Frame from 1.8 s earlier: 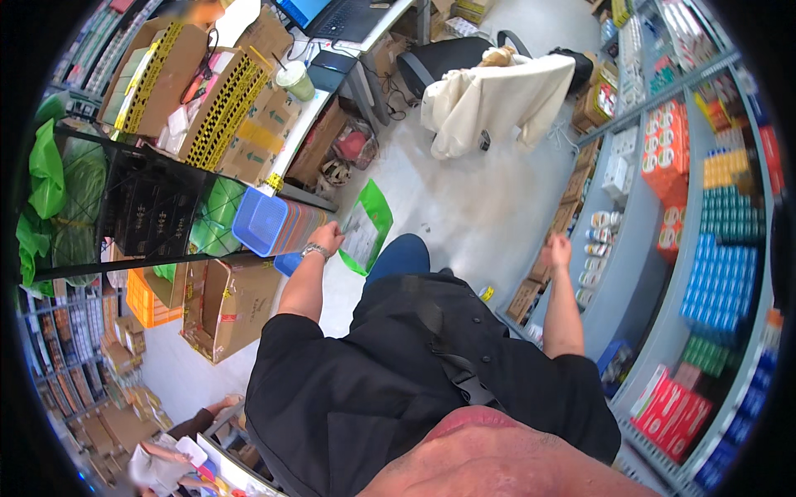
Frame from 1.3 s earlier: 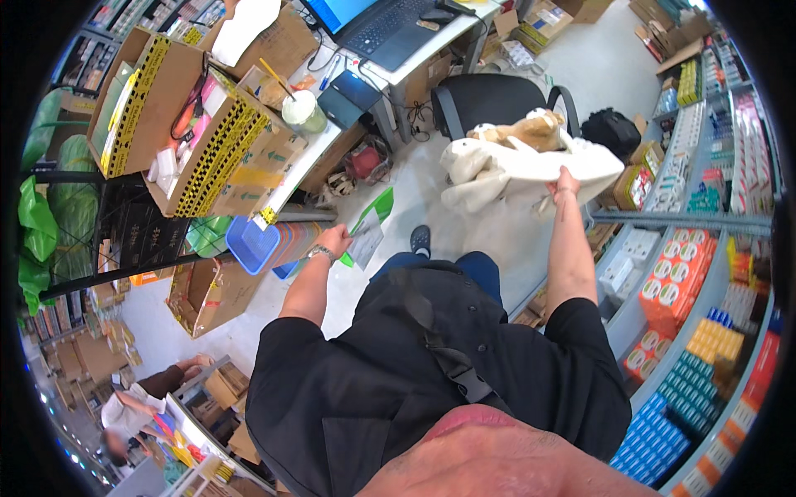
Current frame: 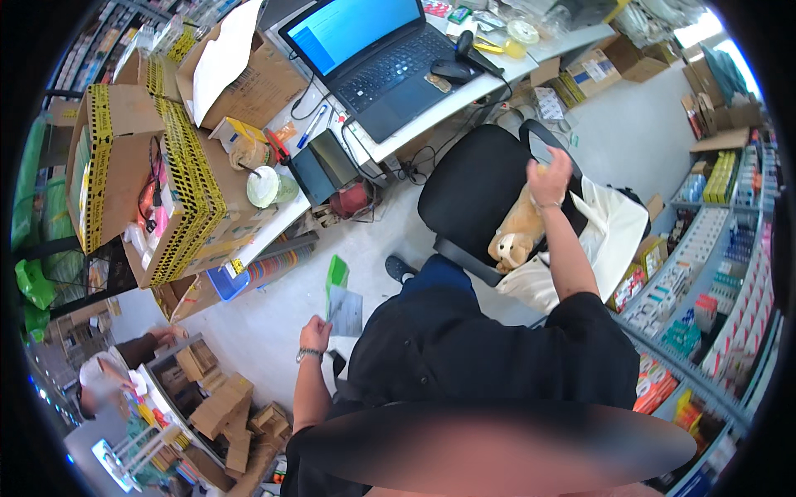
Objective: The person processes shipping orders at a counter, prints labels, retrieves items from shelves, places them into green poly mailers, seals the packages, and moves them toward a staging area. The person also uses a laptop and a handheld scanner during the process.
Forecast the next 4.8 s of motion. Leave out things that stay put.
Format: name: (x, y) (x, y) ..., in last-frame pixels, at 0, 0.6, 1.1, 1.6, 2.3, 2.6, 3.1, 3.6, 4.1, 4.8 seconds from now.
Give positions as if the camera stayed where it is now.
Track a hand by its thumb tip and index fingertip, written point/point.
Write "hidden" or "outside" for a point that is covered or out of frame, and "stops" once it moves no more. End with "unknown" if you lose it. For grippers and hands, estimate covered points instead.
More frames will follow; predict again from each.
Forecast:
green poly mailer with white label: (342, 299) (372, 346) (383, 334) stops
black computer mouse: (451, 71) (434, 79) (436, 76) (434, 74) (433, 73) (433, 72) (433, 73) (436, 73) (436, 73) (444, 72)
left hand: (331, 326)/(322, 329) (365, 381)/(358, 387) (374, 378)/(367, 384) unknown
right hand: (535, 161)/(550, 147) (439, 88)/(439, 68) (437, 86)/(433, 70) (434, 85)/(430, 70) (432, 85)/(428, 70) (433, 84)/(429, 69) (433, 85)/(430, 69) (435, 84)/(433, 69) (434, 84)/(433, 67) (338, 178)/(349, 183)

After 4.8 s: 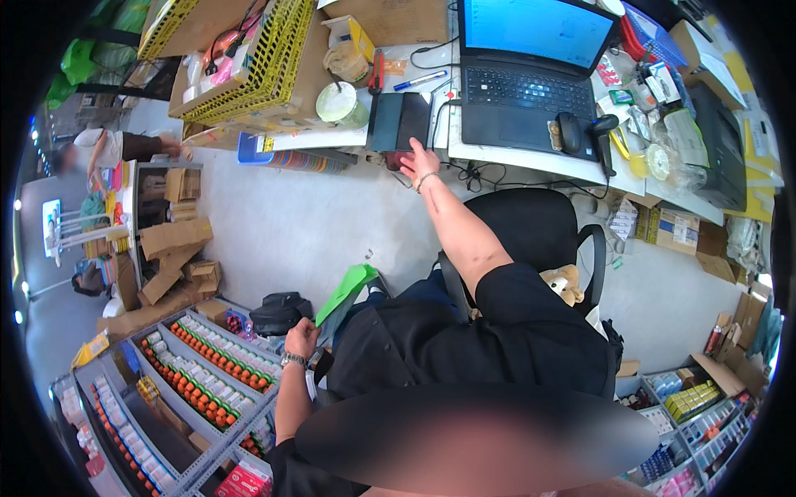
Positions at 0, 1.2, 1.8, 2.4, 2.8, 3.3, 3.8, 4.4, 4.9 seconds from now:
green poly mailer with white label: (345, 296) (349, 282) (357, 282) (361, 258) (349, 244) (313, 229) (304, 235) (277, 276) (251, 306)
smartphone in dark flip case: (399, 122) (486, 209) (502, 242) (471, 225) (451, 249) (462, 315) (497, 267) (235, 225) (167, 203)
left hand: (319, 330)/(312, 331) (309, 303)/(300, 304) (314, 299)/(305, 296) (320, 283)/(313, 282) (319, 259)/(312, 257) (295, 239)/(289, 235) (281, 253)/(275, 252) (263, 296)/(258, 297) (250, 317)/(246, 319)
right hand: (411, 138)/(417, 148) (479, 240)/(487, 230) (491, 271)/(504, 240) (464, 263)/(484, 221) (411, 270)/(441, 238) (440, 318)/(469, 290) (454, 298)/(525, 253) (253, 226)/(227, 215) (171, 195)/(164, 197)

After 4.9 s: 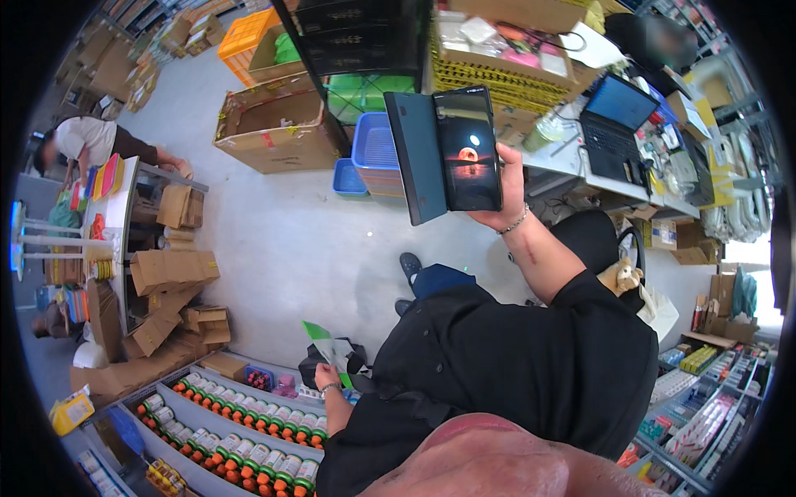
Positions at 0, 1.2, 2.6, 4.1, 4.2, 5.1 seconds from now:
green poly mailer with white label: (333, 352) (201, 258) (160, 66) (160, 47) (158, 48) (128, 73)
smartphone in dark flip case: (460, 150) (191, 98) (168, 66) (161, 47) (160, 48) (128, 74)
left hand: (333, 366)/(328, 369) (201, 268)/(199, 271) (151, 71)/(150, 72) (118, 122)/(117, 127) (116, 120)/(115, 125) (76, 111)/(75, 112)
right hand: (501, 142)/(453, 140) (194, 87)/(190, 100) (171, 63)/(172, 62) (159, 48)/(166, 43) (158, 49)/(164, 44) (126, 75)/(131, 71)

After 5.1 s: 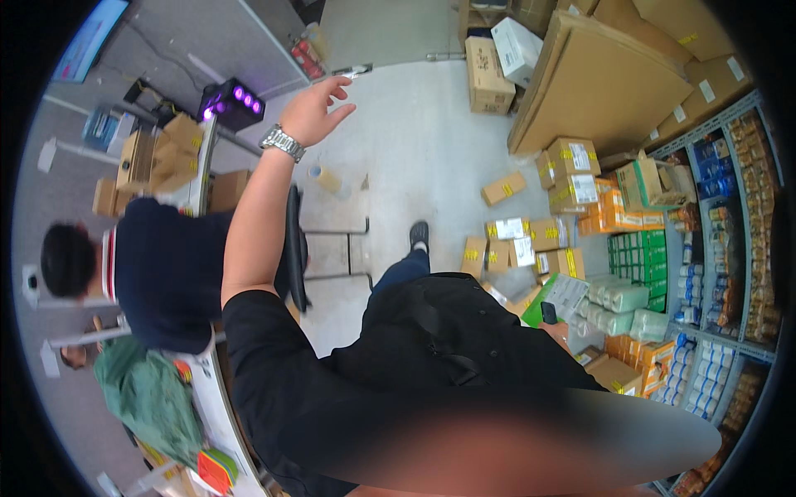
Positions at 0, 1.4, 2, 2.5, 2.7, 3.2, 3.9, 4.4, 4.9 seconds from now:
green poly mailer with white label: (556, 299) (472, 67) (443, 41) outside outside outside outside outside outside
smartphone in dark flip case: (549, 313) hidden hidden outside outside outside outside outside outside
glass door with steel bar handle: (379, 25) outside outside outside outside outside hidden hidden hidden
left hand: (350, 107)/(346, 84) outside outside outside outside outside outside outside outside
right hand: (541, 325)/(552, 328) (457, 72)/(474, 80) (424, 45)/(434, 55) outside outside outside outside outside outside

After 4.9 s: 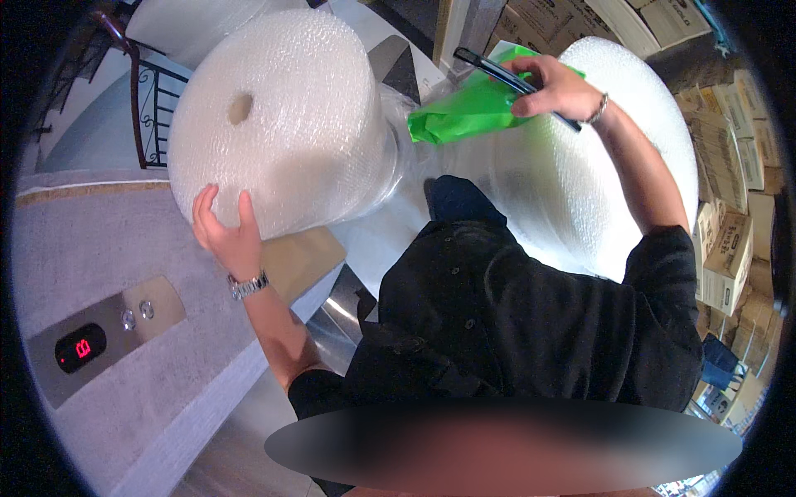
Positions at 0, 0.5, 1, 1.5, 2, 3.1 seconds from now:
green poly mailer with white label: (475, 103) outside outside outside outside (224, 42)
smartphone in dark flip case: (510, 82) outside outside outside outside (249, 30)
left hand: (242, 194)/(214, 187) (264, 24)/(234, 27) (258, 53)/(245, 52) (255, 57)/(241, 58) (266, 74)/(258, 76) (274, 88)/(274, 104)
right hand: (514, 109)/(499, 80) outside outside outside outside (259, 19)/(241, 34)

